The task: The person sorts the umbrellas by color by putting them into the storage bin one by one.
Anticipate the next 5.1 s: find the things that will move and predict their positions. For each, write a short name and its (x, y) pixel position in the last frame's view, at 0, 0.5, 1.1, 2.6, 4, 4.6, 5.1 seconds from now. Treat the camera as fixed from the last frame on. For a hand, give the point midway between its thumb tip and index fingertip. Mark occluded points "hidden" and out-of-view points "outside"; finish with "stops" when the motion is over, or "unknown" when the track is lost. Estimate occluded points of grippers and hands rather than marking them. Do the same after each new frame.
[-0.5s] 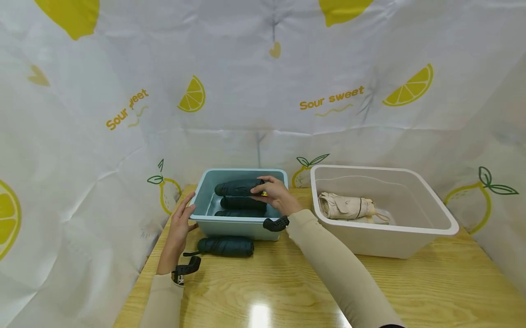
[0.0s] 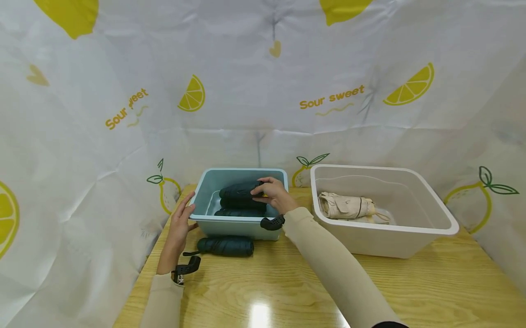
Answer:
dark green folded umbrella with yellow tip: (242, 190) (245, 192) (247, 194) (245, 203) stops
right hand: (260, 186) (264, 188) (265, 190) (242, 231) (244, 250) stops

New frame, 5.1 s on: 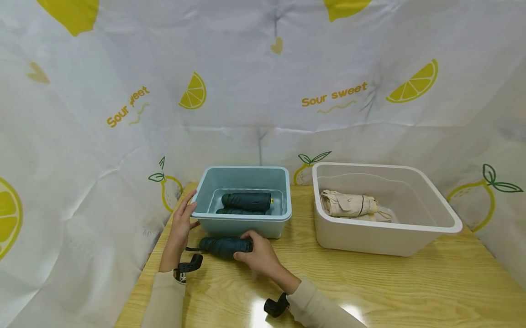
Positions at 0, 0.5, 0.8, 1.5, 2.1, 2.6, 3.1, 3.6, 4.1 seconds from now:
dark teal folded umbrella with strap: (228, 247) (230, 249) (235, 252) (251, 238) (256, 208) (253, 190) (250, 182) stops
right hand: (243, 248) (245, 248) (250, 250) (271, 237) (285, 207) (282, 189) (276, 182) (270, 177) (266, 178)

